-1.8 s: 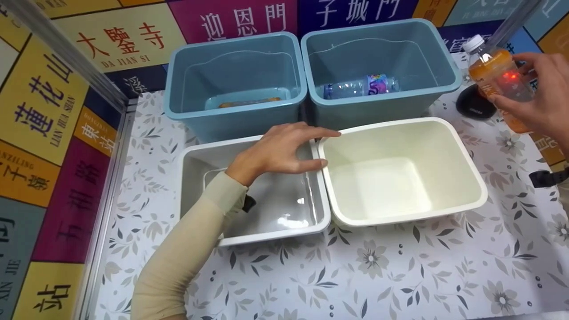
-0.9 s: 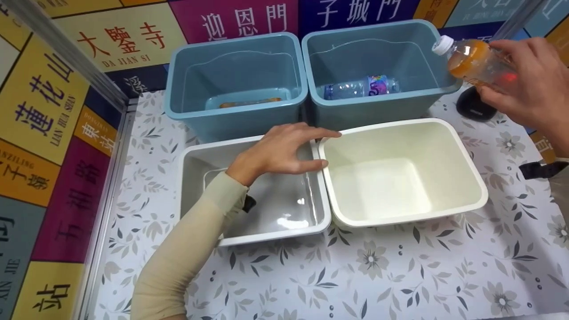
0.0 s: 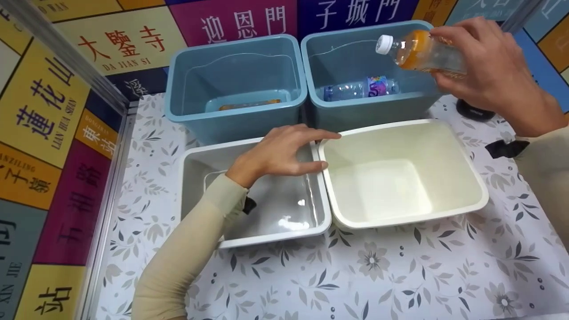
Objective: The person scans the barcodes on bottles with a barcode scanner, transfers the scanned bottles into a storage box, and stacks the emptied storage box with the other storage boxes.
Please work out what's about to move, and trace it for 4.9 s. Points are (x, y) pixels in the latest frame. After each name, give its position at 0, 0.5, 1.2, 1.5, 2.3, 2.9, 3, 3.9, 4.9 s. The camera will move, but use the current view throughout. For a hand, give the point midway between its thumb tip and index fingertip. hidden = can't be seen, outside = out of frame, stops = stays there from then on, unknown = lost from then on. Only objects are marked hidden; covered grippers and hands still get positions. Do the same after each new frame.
clear bottle with orange label and white cap: (429, 53) (404, 52) (362, 52) (347, 54) (317, 58) (289, 65) (285, 65) (248, 75) (230, 84)
right hand: (443, 49) (416, 48) (373, 47) (357, 50) (328, 55) (301, 60) (298, 61) (263, 70) (244, 79)

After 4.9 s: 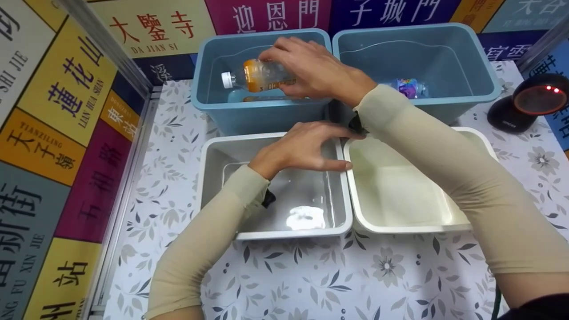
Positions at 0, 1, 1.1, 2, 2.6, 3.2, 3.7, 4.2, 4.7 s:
clear bottle with orange label and white cap: (261, 76) (265, 94) stops
right hand: (275, 71) (277, 73) (277, 73) (288, 69) (304, 76) (332, 80) (356, 89) (380, 96) (404, 106)

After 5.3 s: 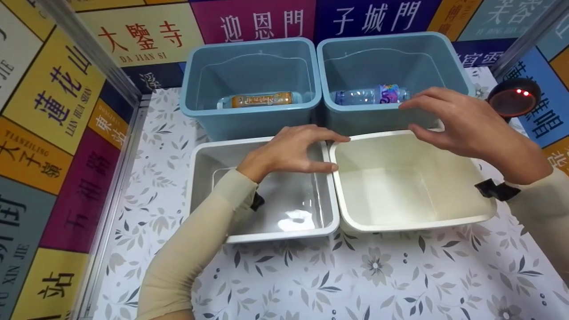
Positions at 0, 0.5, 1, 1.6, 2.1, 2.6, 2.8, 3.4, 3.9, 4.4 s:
cream plastic storage box: (408, 184) (408, 184) (408, 184) (408, 184) (410, 183) (413, 181) (417, 179) (433, 162) (435, 154) (431, 144)
left hand: (348, 151) (348, 150) (348, 151) (349, 150) (355, 149) (353, 144) (358, 139) (367, 115) (364, 102) (358, 92)
right hand: (412, 118) (430, 129) (436, 140) (448, 144) (455, 139) (457, 138) (464, 135) (490, 114) (494, 103) (499, 92)

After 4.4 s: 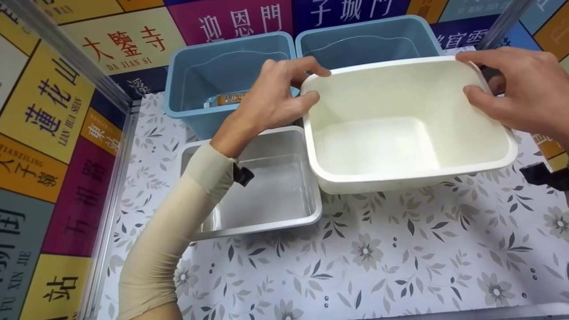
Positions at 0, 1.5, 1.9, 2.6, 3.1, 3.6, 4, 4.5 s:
cream plastic storage box: (405, 127) (329, 132) (292, 139) (241, 156) (235, 160) (239, 164) (243, 171) (246, 177)
left hand: (328, 81) (253, 87) (215, 94) (167, 108) (167, 114) (175, 122) (183, 134) (191, 141)
right hand: (468, 70) (396, 71) (357, 74) (306, 91) (300, 98) (299, 108) (299, 119) (300, 129)

